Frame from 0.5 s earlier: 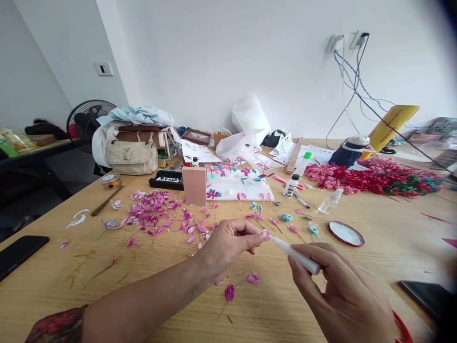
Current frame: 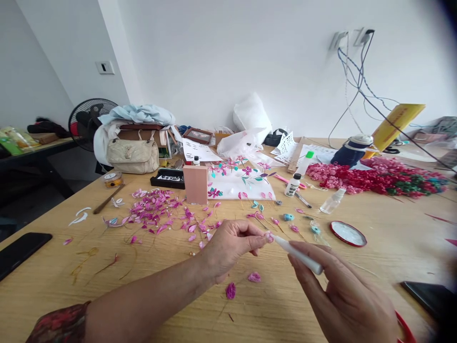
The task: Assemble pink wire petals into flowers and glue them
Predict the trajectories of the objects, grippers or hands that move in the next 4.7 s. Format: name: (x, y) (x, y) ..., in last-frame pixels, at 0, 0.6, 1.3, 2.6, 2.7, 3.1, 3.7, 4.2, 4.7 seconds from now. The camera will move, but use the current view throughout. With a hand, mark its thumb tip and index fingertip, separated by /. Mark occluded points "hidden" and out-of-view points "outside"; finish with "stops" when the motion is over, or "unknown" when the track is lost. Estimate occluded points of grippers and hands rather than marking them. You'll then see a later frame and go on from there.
white glue pen: (298, 254) (294, 257) (295, 258) (319, 260) (317, 254) (305, 262) (302, 261) (304, 266) (307, 260)
left hand: (275, 238)/(270, 246) (273, 241)/(270, 247) (279, 244)/(273, 250) stops
right hand: (298, 260)/(291, 247) (296, 262)/(286, 250) (299, 264)/(289, 252) (310, 262)/(305, 251) (313, 258)/(308, 249) (305, 264)/(298, 255) (300, 263)/(293, 253) (302, 269)/(296, 259) (304, 266)/(300, 255)

